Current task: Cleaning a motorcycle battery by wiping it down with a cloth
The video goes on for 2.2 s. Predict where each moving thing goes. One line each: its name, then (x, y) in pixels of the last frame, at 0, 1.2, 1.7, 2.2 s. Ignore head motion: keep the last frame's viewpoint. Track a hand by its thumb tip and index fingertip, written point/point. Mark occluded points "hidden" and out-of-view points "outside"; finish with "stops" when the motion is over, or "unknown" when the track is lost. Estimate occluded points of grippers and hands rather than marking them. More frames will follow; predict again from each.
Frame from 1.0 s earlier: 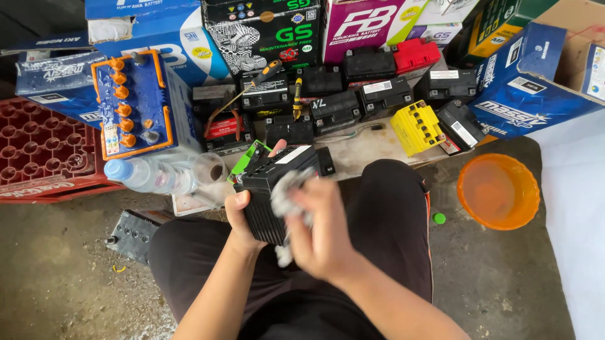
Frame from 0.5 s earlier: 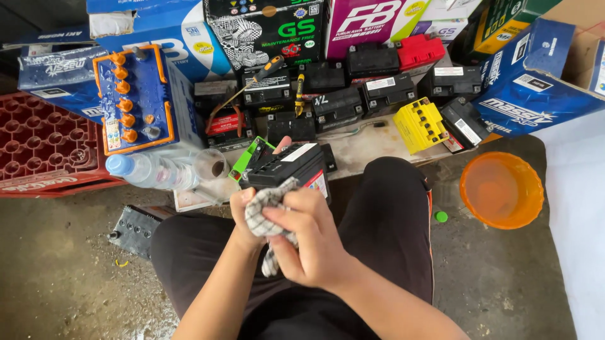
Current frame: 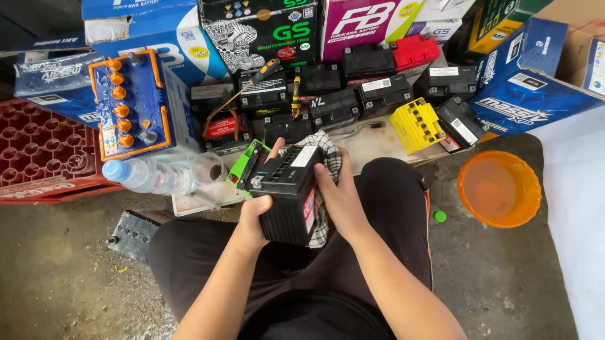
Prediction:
black motorcycle battery with red and white label: (285, 192) (296, 177) (273, 195) (260, 192)
white checkered cloth: (322, 184) (340, 186) (314, 188) (299, 219)
left hand: (268, 205)/(278, 143) (284, 167)/(277, 152) (246, 181)/(279, 176) (230, 181)/(265, 181)
right hand: (316, 163)/(325, 145) (337, 169)/(342, 151) (319, 188)/(308, 160) (306, 236)/(293, 204)

